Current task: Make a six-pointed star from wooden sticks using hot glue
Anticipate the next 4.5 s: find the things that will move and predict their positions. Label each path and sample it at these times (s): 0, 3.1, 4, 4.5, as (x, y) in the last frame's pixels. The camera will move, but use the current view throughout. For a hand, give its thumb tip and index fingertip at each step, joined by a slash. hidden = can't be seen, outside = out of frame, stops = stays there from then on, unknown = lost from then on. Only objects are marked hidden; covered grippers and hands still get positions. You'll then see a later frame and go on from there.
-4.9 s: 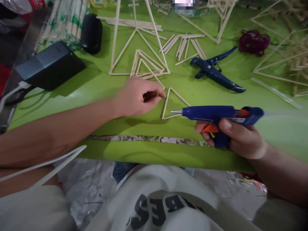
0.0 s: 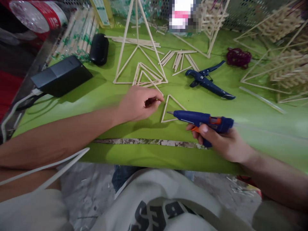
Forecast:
left hand: (159, 101)/(163, 105) (161, 93)/(152, 99) (158, 95)/(148, 99) (159, 97)/(150, 99)

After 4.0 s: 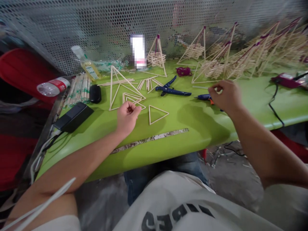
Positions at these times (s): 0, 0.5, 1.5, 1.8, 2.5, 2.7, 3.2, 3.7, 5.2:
left hand: (140, 108)/(135, 112) (142, 108)/(136, 112) (141, 111)/(143, 107) (142, 112)/(144, 111) (145, 120)/(149, 116) (146, 120)/(150, 115) (146, 120)/(149, 115) (147, 119)/(150, 116) (141, 113)/(144, 114)

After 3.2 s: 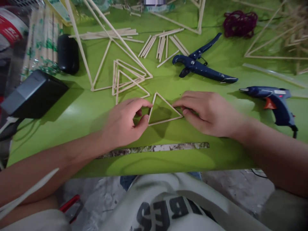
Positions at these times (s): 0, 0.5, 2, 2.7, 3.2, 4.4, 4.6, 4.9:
small wooden stick triangle: (163, 112) (163, 114) (162, 119) stops
left hand: (147, 116)/(153, 109) (148, 117)/(154, 111) (140, 107)/(144, 106) (122, 99)/(121, 105) (125, 90)/(123, 90) (120, 83)/(119, 88) (118, 81)/(117, 86) (118, 80)/(117, 84)
right hand: (183, 113)/(170, 113) (181, 112)/(171, 114) (183, 122)/(174, 123) (180, 119)/(176, 120) (178, 121)/(176, 121) (174, 122)/(174, 123) (175, 120)/(176, 121) (200, 87)/(195, 92)

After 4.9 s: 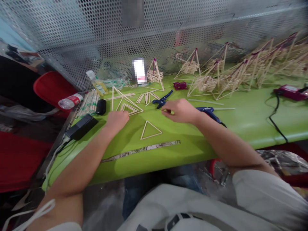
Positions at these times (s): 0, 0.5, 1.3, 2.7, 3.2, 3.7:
left hand: (126, 115)/(125, 118) (128, 115)/(126, 117) (127, 115)/(126, 117) (132, 118)/(127, 116) (128, 115)/(127, 118) (132, 120)/(127, 117)
right hand: (164, 111)/(165, 114) (208, 86)/(210, 84) (202, 90)/(203, 87) unknown

